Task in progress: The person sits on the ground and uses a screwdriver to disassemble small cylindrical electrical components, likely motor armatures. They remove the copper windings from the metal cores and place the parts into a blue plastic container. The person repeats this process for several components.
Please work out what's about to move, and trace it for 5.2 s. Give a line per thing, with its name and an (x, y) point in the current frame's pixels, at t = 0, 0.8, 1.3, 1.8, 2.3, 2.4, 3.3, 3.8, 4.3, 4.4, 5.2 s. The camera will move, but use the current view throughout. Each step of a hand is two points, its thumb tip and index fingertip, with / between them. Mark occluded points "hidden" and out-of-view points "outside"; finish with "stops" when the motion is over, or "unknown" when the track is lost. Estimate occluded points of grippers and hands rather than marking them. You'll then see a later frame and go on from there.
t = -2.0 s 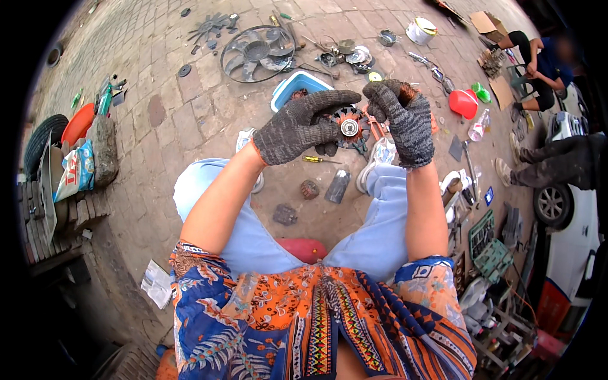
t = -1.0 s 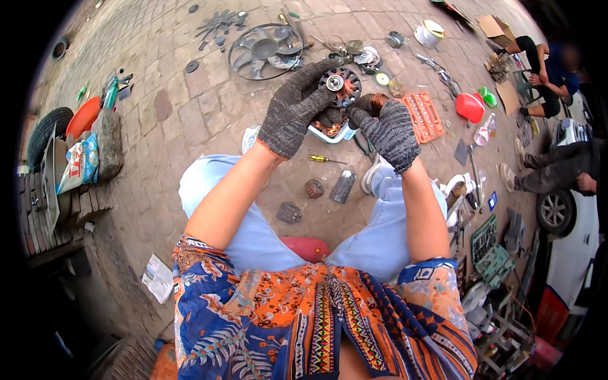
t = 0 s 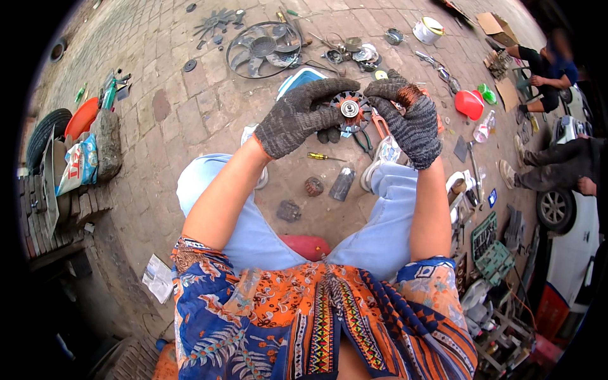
motor armature: (350, 110) (315, 78) (332, 82) (338, 90) (358, 122) (355, 121) (324, 85) (339, 89) (342, 97) (347, 109) (344, 106)
coil of copper wire: (409, 96) (371, 117) (369, 106) (372, 102) (427, 86) (427, 84) (353, 117) (374, 99) (404, 90) (405, 90) (419, 93)
left hand: (347, 116)/(355, 91) (312, 80)/(313, 69) (327, 89)/(324, 65) (333, 92)/(334, 69) (353, 123)/(359, 102) (351, 123)/(356, 100) (316, 86)/(322, 73) (333, 91)/(336, 68) (337, 100)/(342, 75) (343, 110)/(349, 84) (340, 108)/(345, 83)
right hand: (375, 105)/(371, 92) (341, 133)/(337, 121) (338, 116)/(339, 112) (345, 115)/(351, 110) (399, 81)/(404, 75) (399, 81)/(405, 68) (341, 139)/(338, 128) (347, 112)/(344, 100) (376, 96)/(367, 91) (377, 94)/(369, 88) (384, 95)/(380, 86)

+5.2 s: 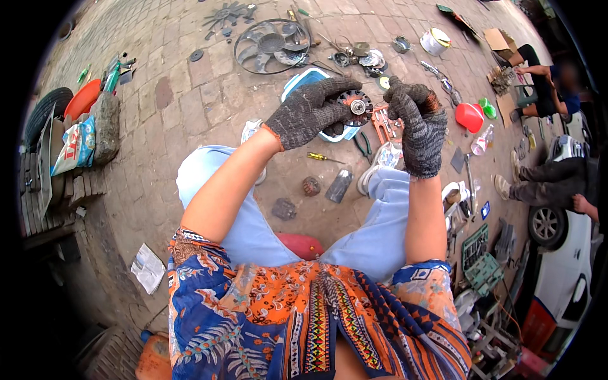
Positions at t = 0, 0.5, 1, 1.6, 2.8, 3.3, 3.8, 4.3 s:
motor armature: (354, 108) (339, 75) (351, 88) (322, 72) (357, 94) (358, 99) (337, 82) (334, 69)
coil of copper wire: (428, 103) (380, 111) (398, 101) (415, 118) (399, 102) (423, 96) (416, 118) (373, 113)
left hand: (351, 110)/(357, 86) (335, 80)/(335, 63) (346, 90)/(351, 70) (317, 71)/(320, 64) (354, 92)/(354, 72) (356, 99)/(361, 77) (333, 82)/(335, 72) (328, 72)/(328, 54)
right hand: (395, 101)/(391, 92) (348, 123)/(350, 119) (371, 101)/(370, 100) (373, 130)/(372, 115) (367, 104)/(370, 98) (396, 92)/(392, 91) (374, 132)/(375, 122) (346, 135)/(341, 118)

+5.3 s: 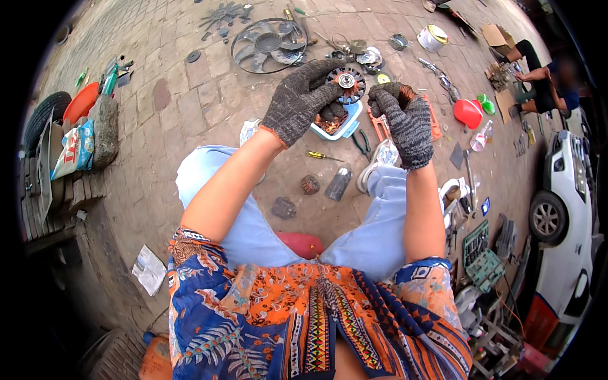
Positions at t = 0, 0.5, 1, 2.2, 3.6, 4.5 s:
motor armature: (346, 85) (343, 86) (346, 116) (269, 138) (261, 118) (261, 118)
coil of copper wire: (405, 96) (421, 92) (421, 91) (395, 118) (473, 186) (443, 127)
left hand: (344, 88)/(345, 69) (333, 84)/(342, 75) (348, 111)/(351, 105) (257, 129)/(253, 130) (358, 156)/(361, 154) (364, 121)/(364, 118)
right hand: (379, 95)/(374, 92) (400, 89)/(389, 86) (400, 90)/(390, 83) (379, 122)/(375, 113) (479, 180)/(482, 168) (462, 105)/(447, 91)

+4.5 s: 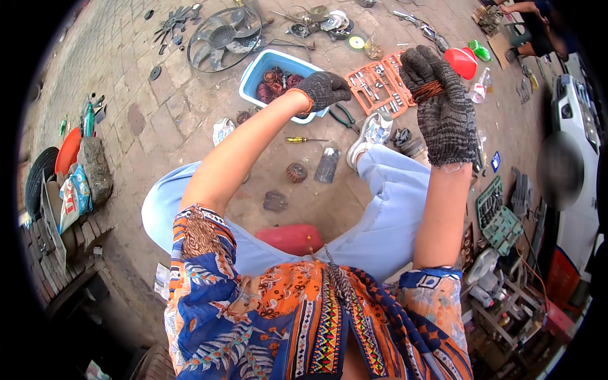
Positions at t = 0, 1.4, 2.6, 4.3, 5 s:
coil of copper wire: (427, 91) (324, 117) (345, 91) (324, 112) (345, 100)
left hand: (344, 97)/(345, 94) (303, 34)/(312, 22) (318, 74)/(325, 69) (290, 70)/(309, 53) (303, 88)/(318, 81)
right hand: (443, 64)/(425, 52) (319, 86)/(275, 88) (334, 112)/(311, 98) (360, 79)/(312, 100) (364, 104)/(359, 80)

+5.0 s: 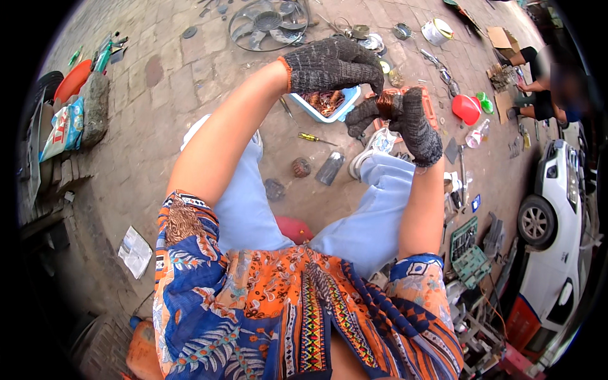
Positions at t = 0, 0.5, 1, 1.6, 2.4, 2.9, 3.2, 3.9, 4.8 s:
motor armature: hidden (263, 119) (263, 119) (263, 119) (311, 142) (282, 131) (308, 136) (313, 125) (364, 119)
coil of copper wire: (386, 105) (382, 107) (437, 72) (457, 80) (459, 85) (486, 102) (380, 120) (442, 90) (456, 100)
left hand: (368, 83)/(375, 83) (364, 73)/(368, 74) (380, 108)/(379, 109) (354, 92)/(365, 92) (356, 129)/(367, 131) (346, 122)/(355, 122) (332, 92)/(357, 86) (339, 122)/(337, 127) (359, 132)/(383, 108)
right hand: (396, 115)/(394, 95) (422, 80)/(377, 93) (495, 79)/(435, 37) (517, 103)/(468, 41) (493, 85)/(446, 53) (529, 129)/(492, 67) (386, 110)/(372, 104) (512, 112)/(443, 51) (513, 124)/(477, 66)

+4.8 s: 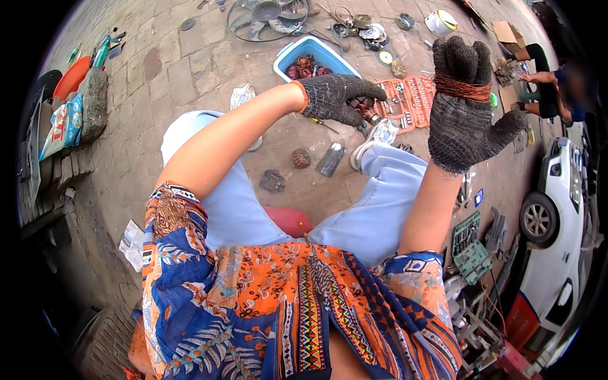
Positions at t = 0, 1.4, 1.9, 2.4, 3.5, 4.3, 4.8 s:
motor armature: (363, 105) (394, 85) (359, 70) (396, 79) (357, 43) (375, 111) (332, 33)
coil of copper wire: (462, 87) (435, 87) (443, 88) (447, 86) (454, 90) (432, 88) (445, 90)
left hand: (359, 120)/(384, 95) (350, 93)/(372, 56) (369, 86)/(375, 57) (362, 104)/(386, 65) (345, 18)/(369, 30) (371, 107)/(383, 101) (349, 51)/(342, 13)
right hand: (522, 116)/(484, 52) (409, 81)/(402, 77) (416, 84)/(409, 79) (421, 83)/(411, 74) (477, 87)/(469, 83) (452, 79)/(445, 80) (420, 85)/(413, 81)

